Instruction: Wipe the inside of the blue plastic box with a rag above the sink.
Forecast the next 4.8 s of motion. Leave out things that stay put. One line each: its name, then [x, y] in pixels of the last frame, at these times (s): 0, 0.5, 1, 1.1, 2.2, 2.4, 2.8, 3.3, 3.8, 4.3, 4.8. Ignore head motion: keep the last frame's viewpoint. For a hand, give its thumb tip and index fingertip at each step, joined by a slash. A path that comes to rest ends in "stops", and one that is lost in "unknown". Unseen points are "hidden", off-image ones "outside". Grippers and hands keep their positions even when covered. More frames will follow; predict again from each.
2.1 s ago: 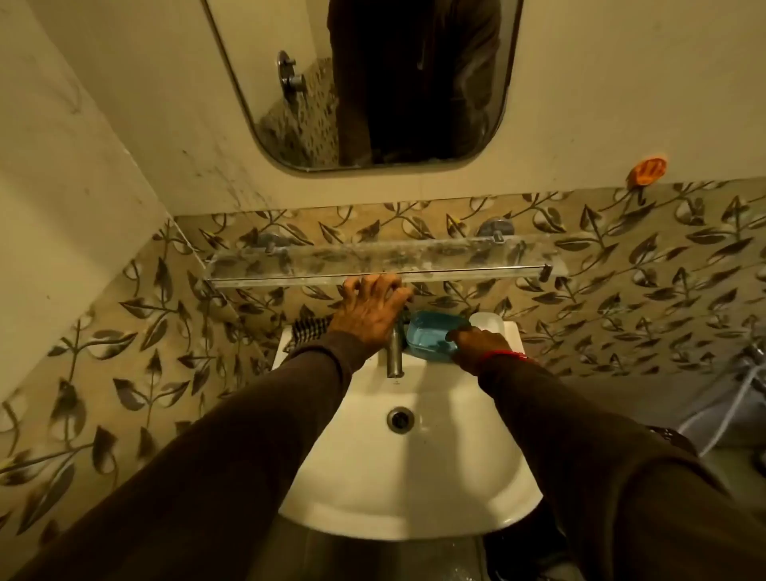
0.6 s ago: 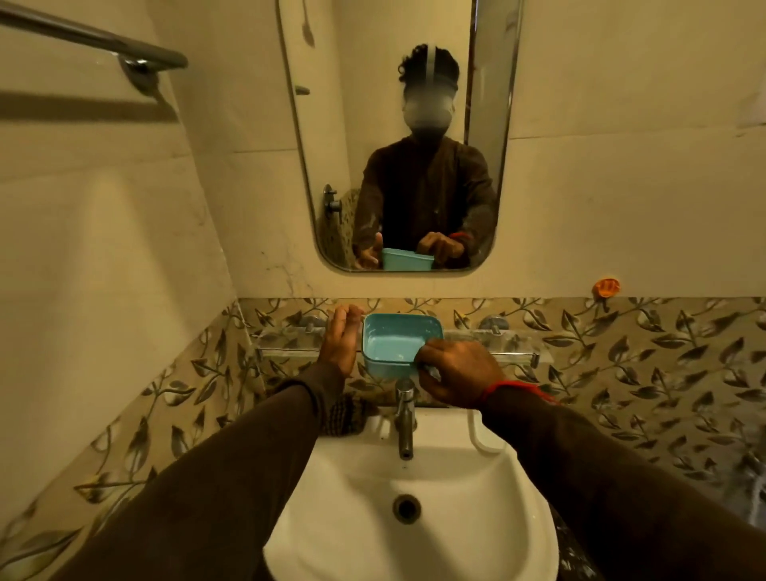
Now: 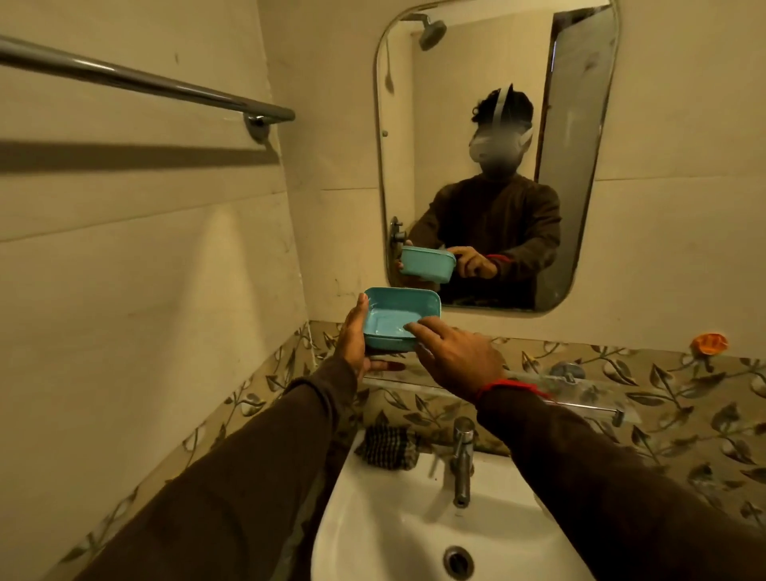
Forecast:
blue plastic box: [401, 319] [366, 313] [376, 305] [377, 305] [370, 322] [394, 323] [463, 329] [474, 346] [496, 338] [486, 346] [483, 349]
checkered rag: [389, 447] [380, 441] [378, 438] [377, 439] [369, 417] [398, 382] [452, 318] [457, 325] [472, 305] [460, 332] [459, 332]
left hand: [369, 294]/[388, 312] [332, 290]/[346, 305] [343, 284]/[355, 296] [344, 285]/[356, 297] [338, 304]/[344, 307] [361, 304]/[369, 306] [437, 293]/[466, 311] [441, 298]/[479, 320] [452, 295]/[484, 311] [455, 295]/[479, 319] [455, 297]/[483, 330]
right hand: [416, 348]/[411, 323] [393, 442]/[388, 422] [381, 435]/[382, 423] [379, 436]/[381, 421] [386, 417]/[381, 407] [420, 385]/[414, 365] [461, 318]/[462, 316] [452, 337]/[456, 319] [477, 305]/[482, 300] [463, 340]/[459, 344] [462, 341]/[464, 339]

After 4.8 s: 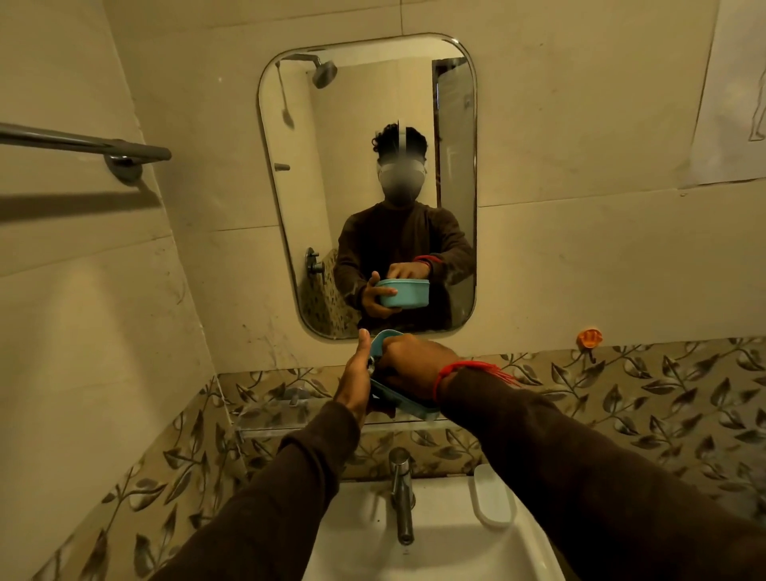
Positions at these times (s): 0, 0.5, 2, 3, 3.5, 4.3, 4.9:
blue plastic box: [401, 379] [397, 364] [391, 357] [412, 361] [403, 375] stops
checkered rag: [375, 365] [373, 344] [369, 347] [467, 327] [449, 317] [395, 353] [385, 385]
left hand: [366, 330]/[400, 358] [358, 322]/[390, 341] [350, 319]/[372, 342] [379, 343]/[412, 353] [372, 342]/[430, 361] [380, 348]/[421, 358] [381, 352]/[422, 363]
right hand: [378, 375]/[382, 372] [375, 352]/[383, 338] [375, 355]/[383, 341] [469, 320]/[462, 313] [457, 313]/[451, 307] [399, 354]/[402, 354] [394, 397]/[379, 398]

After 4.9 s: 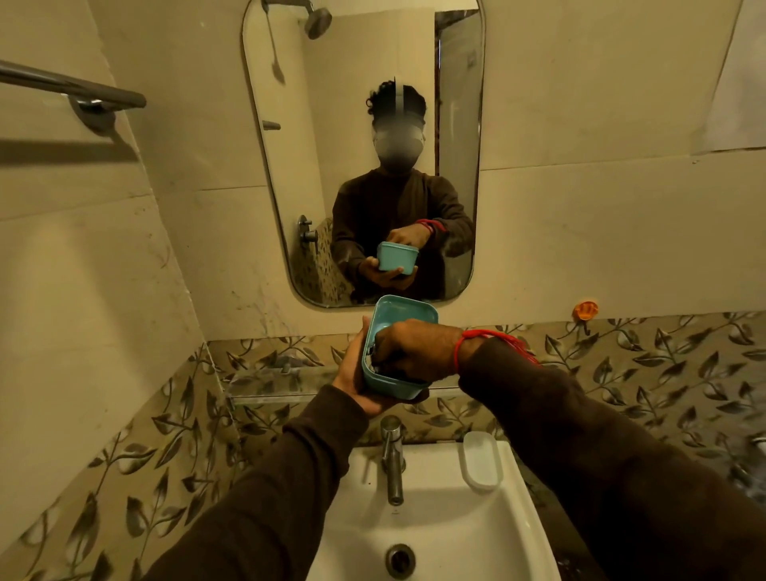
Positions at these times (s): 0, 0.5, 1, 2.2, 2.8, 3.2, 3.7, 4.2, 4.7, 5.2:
blue plastic box: [399, 345] [409, 351] [404, 354] [401, 343] [380, 331] [393, 350] [380, 338] [380, 340] [381, 323] [336, 318]
checkered rag: [378, 353] [407, 348] [396, 318] [385, 330] [361, 343] [374, 371] [377, 331] [385, 341] [386, 352] [410, 341]
left hand: [374, 321]/[416, 331] [384, 322]/[427, 335] [388, 323]/[427, 336] [383, 319]/[423, 330] [348, 304]/[392, 312] [362, 317]/[408, 329] [345, 299]/[391, 312] [348, 297]/[394, 311] [349, 281]/[379, 299] [296, 290]/[348, 297]
right hand: [387, 365]/[372, 366] [393, 325]/[400, 317] [390, 287]/[392, 288] [389, 351]/[383, 323] [369, 358]/[356, 349] [383, 374]/[374, 380] [376, 323]/[365, 300] [378, 322]/[379, 306] [380, 360]/[372, 334] [426, 324]/[395, 315]

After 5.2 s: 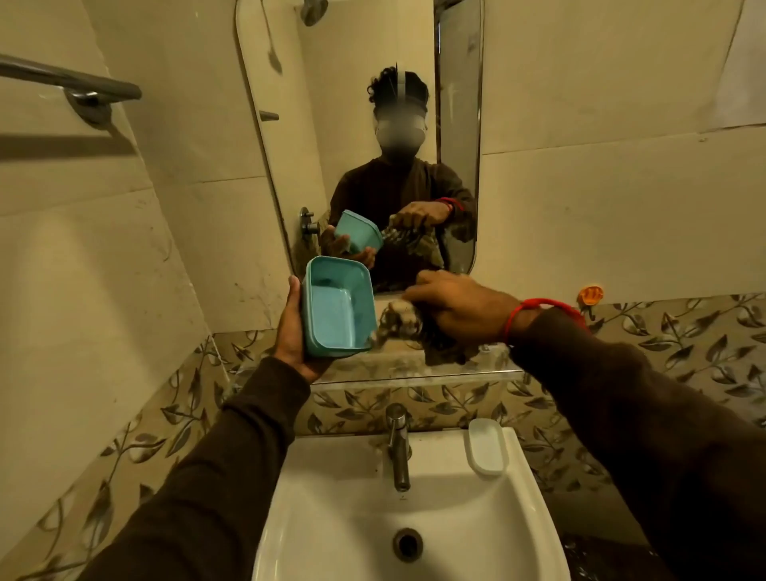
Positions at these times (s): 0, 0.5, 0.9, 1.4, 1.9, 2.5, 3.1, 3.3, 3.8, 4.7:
blue plastic box: [339, 307] [375, 316] [381, 327] [389, 328] [367, 309] [395, 324] [398, 328] [394, 322] [370, 333] [381, 337]
checkered rag: [413, 328] [408, 308] [400, 341] [430, 366] [410, 348] [408, 327] [433, 353] [450, 366] [394, 342] [380, 344]
left hand: [298, 280]/[349, 285] [335, 285]/[385, 295] [348, 283]/[392, 296] [358, 285]/[387, 297] [331, 279]/[380, 292] [352, 284]/[404, 299] [362, 288]/[395, 295] [358, 283]/[390, 292] [340, 308]/[390, 315] [352, 308]/[394, 312]
right hand: [428, 311]/[397, 303] [389, 279]/[384, 261] [381, 318]/[379, 301] [395, 354]/[382, 304] [372, 310]/[376, 328] [383, 294]/[378, 282] [402, 333]/[395, 310] [393, 342]/[395, 329] [392, 323]/[368, 320] [374, 331]/[366, 321]

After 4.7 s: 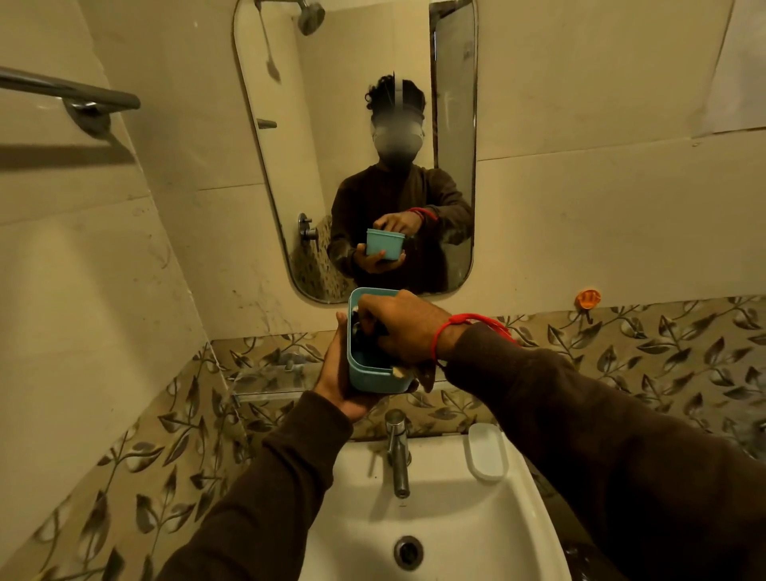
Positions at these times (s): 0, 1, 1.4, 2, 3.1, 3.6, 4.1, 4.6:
blue plastic box: [379, 343] [382, 337] [395, 355] [378, 340] [372, 347] [379, 355] [386, 363] [387, 353]
checkered rag: [378, 350] [373, 338] [418, 385] [404, 374] [382, 360] [378, 375] [391, 388] [385, 339]
left hand: [350, 314]/[392, 317] [354, 307]/[398, 317] [366, 316]/[413, 327] [342, 308]/[392, 311] [336, 319]/[382, 315] [341, 323]/[395, 329] [360, 314]/[406, 329] [358, 313]/[405, 330]
right hand: [372, 336]/[364, 326] [369, 340]/[367, 321] [391, 362]/[390, 337] [365, 337]/[367, 330] [365, 343]/[340, 313] [370, 384]/[348, 379] [404, 398]/[384, 368] [392, 344]/[377, 318]

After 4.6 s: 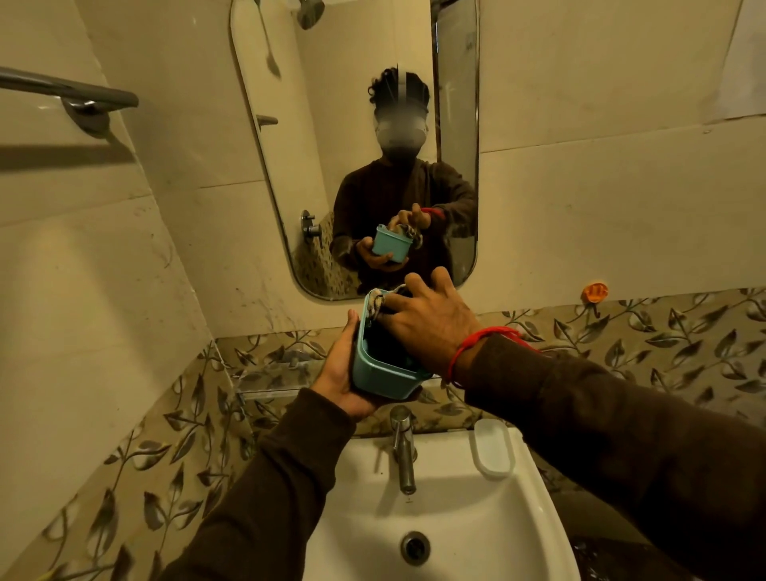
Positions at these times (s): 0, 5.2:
blue plastic box: [390, 350] [371, 363]
checkered rag: [388, 335] [420, 346]
left hand: [360, 309]/[409, 326] [338, 333]/[394, 330]
right hand: [395, 341]/[380, 314] [422, 280]/[401, 286]

